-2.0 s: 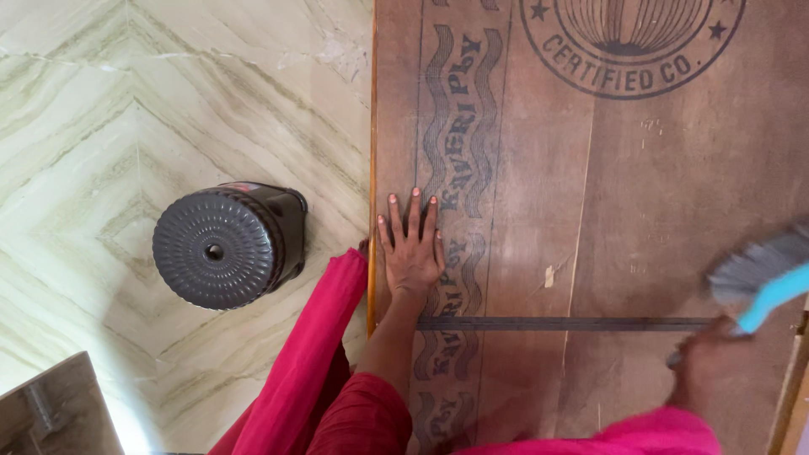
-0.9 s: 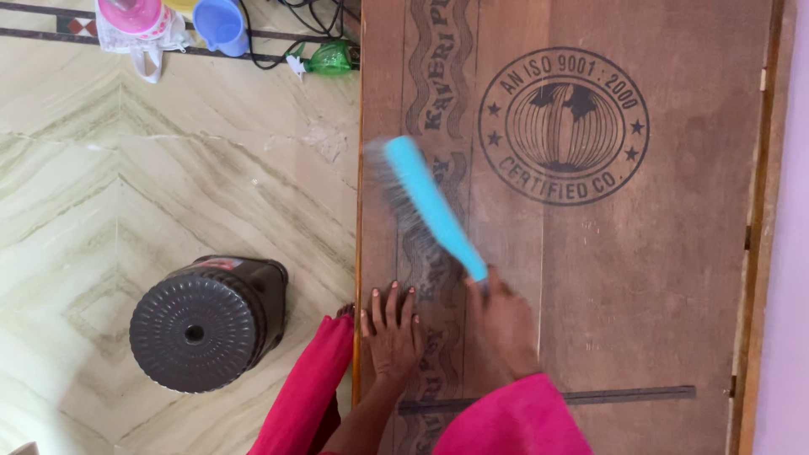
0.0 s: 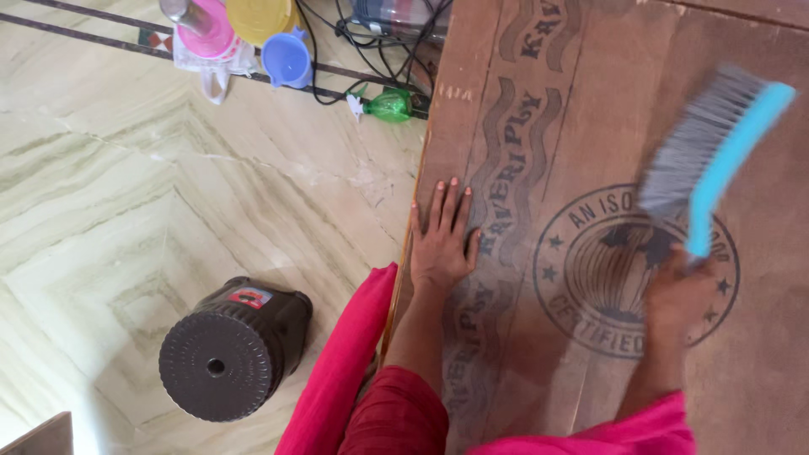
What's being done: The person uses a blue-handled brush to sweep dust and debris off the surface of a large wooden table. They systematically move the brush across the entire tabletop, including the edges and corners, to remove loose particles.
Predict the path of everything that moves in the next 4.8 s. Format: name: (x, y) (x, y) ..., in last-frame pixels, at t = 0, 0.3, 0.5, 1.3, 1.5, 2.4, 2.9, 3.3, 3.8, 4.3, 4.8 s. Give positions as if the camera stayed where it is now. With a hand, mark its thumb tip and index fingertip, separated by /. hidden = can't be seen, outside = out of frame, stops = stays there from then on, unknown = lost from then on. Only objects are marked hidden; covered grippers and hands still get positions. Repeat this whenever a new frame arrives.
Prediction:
blue-handled brush with grey bristles: (710, 171) (666, 144) (462, 111) (609, 53) (792, 166) outside outside (681, 325) outside outside (368, 423)
left hand: (477, 234)/(466, 193) (480, 238)/(469, 196) (475, 239)/(468, 196) (504, 237)/(493, 201) (596, 178)/(599, 142) (646, 144)/(644, 107) (700, 125)/(692, 84) (727, 138)/(717, 91) (475, 235)/(509, 217) (435, 285)/(446, 269) outside
right hand: (682, 250)/(683, 256) (626, 236)/(641, 235) (486, 194)/(507, 196) (627, 157)/(642, 158) (761, 241)/(755, 251) outside outside (600, 353)/(593, 368) outside (321, 433)/(307, 435) (314, 400)/(297, 394)

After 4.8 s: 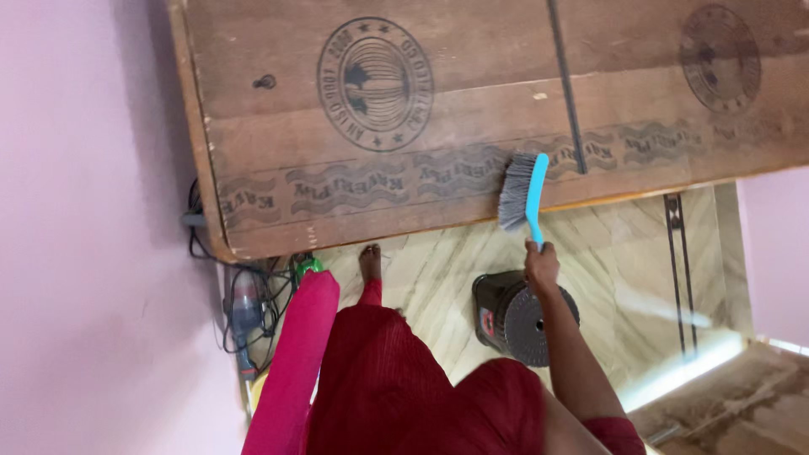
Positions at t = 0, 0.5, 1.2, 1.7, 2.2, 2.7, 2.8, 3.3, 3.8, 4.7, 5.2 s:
blue-handled brush with grey bristles: (528, 200) (379, 189) (489, 184) (302, 191) (248, 216) (449, 159) (371, 160) (409, 148) (270, 121) (457, 110) (293, 144)
left hand: (572, 402)/(597, 428) (382, 259)/(381, 262) (478, 234)/(479, 236) (338, 242)/(330, 251) (294, 263)/(293, 273) (430, 222)/(414, 213) (370, 221)/(355, 222) (413, 212)/(398, 205) (319, 172)/(316, 198) (443, 166)/(429, 166) (333, 197)/(317, 195)
right hand: (528, 241)/(531, 252) (406, 250)/(420, 233) (552, 231)/(557, 230) (486, 171)/(519, 160) (504, 152)/(535, 145) (507, 141)/(538, 133) (509, 142)/(540, 133) (517, 145)/(549, 136) (504, 145)/(535, 137) (512, 134)/(541, 123) (510, 131)/(540, 122)

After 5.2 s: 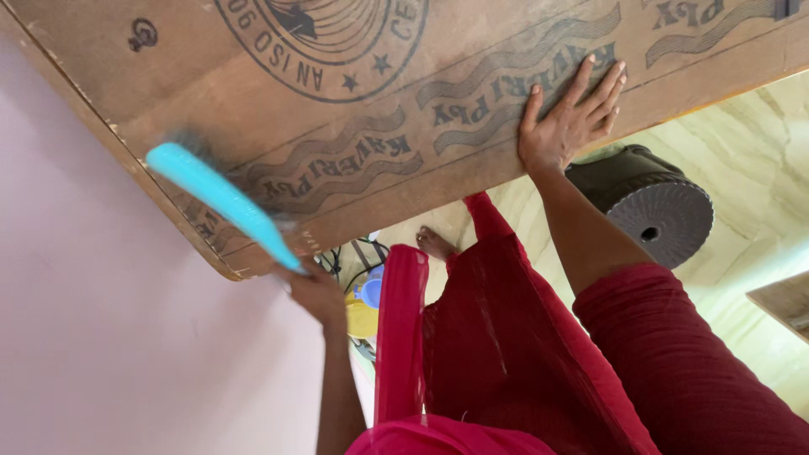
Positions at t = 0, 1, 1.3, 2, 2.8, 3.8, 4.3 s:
blue-handled brush with grey bristles: (230, 205) (453, 89) (280, 174) (311, 126) (450, 79) (461, 70) (653, 67)
left hand: (301, 254)/(283, 254) (436, 179)/(421, 185) (328, 256)/(315, 258) (366, 224)/(361, 243) (475, 186)/(457, 189) (526, 167)/(499, 169) (659, 168)/(633, 175)
right hand: (541, 87)/(594, 59) (536, 88)/(590, 58) (535, 88)/(589, 58) (478, 107)/(524, 69) outside (711, 20)/outside (727, 118)/(755, 64)

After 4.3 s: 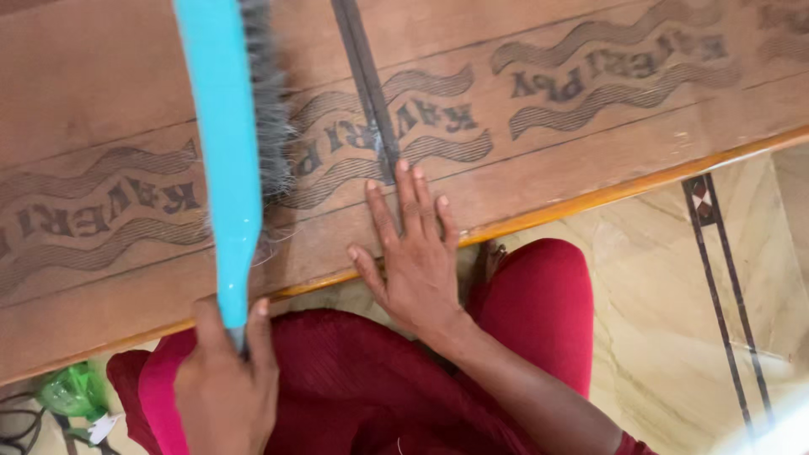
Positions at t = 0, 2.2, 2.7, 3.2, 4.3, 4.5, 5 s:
blue-handled brush with grey bristles: (231, 145) (224, 177) (484, 49) (489, 43) outside (406, 175) (305, 200)
left hand: (262, 292)/(233, 298) (179, 255)/(123, 218) (173, 247)/(111, 211) (152, 271)/(93, 240) (174, 261)/(136, 233) (170, 260)/(127, 229) (158, 272)/(115, 244)
right hand: (352, 234)/(371, 168) (317, 246)/(332, 236) (455, 96)/(480, 92) (530, 165)/(556, 170) (763, 211)/(782, 216) (458, 296)/(474, 261) (666, 213)/(692, 193)

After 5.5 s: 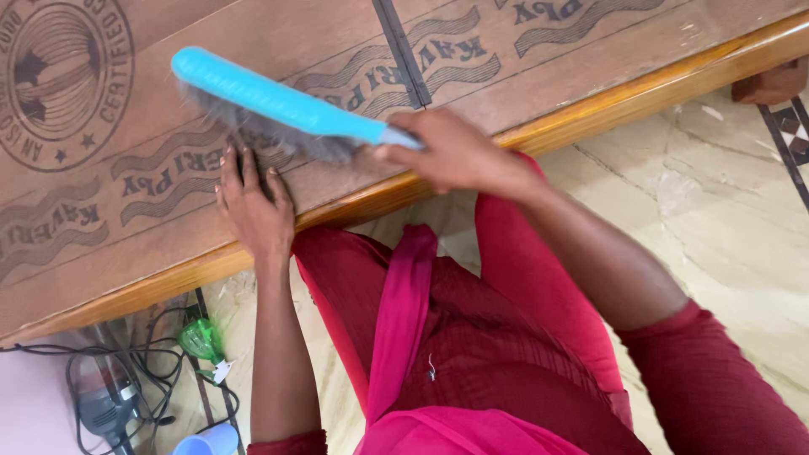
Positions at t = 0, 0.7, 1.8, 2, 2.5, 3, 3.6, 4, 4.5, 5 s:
blue-handled brush with grey bristles: (291, 111) (445, 49) outside outside (164, 14) outside outside outside (467, 89) outside
left hand: (271, 172)/(246, 149) (274, 164)/(248, 140) (383, 50)/(341, 19) (371, 28)/(326, 5) outside outside outside (355, 1)/outside (345, 49)/(320, 21) (379, 115)/(351, 82)
right hand: (396, 147)/(405, 135) (516, 120)/(520, 92) outside outside outside outside outside outside (571, 197)/(563, 146) outside

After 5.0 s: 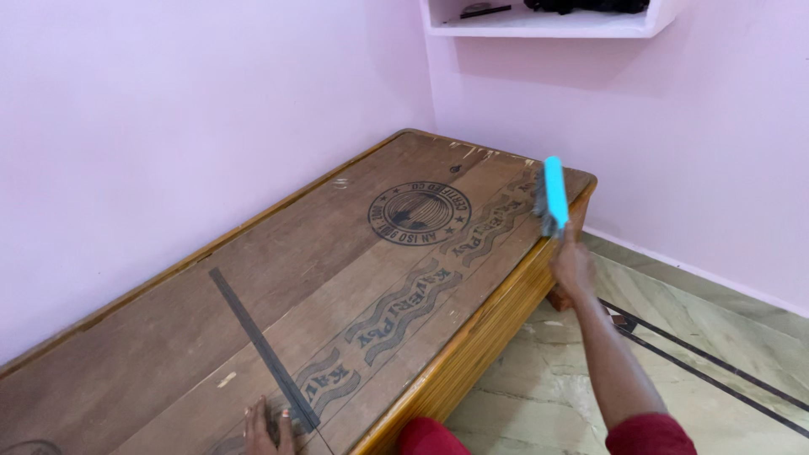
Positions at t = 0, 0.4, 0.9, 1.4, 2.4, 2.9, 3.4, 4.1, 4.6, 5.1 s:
blue-handled brush with grey bristles: (554, 200) (259, 412) outside outside outside outside outside outside outside outside
left hand: (288, 406)/(263, 391) outside/(303, 445) outside outside outside outside outside outside outside outside
right hand: (558, 251)/(566, 225) outside/(338, 424) (360, 337)/(370, 306) (388, 342)/(393, 313) (377, 350)/(377, 347) (377, 360)/(376, 356) (385, 353)/(384, 347) (223, 316)/(219, 300) unknown

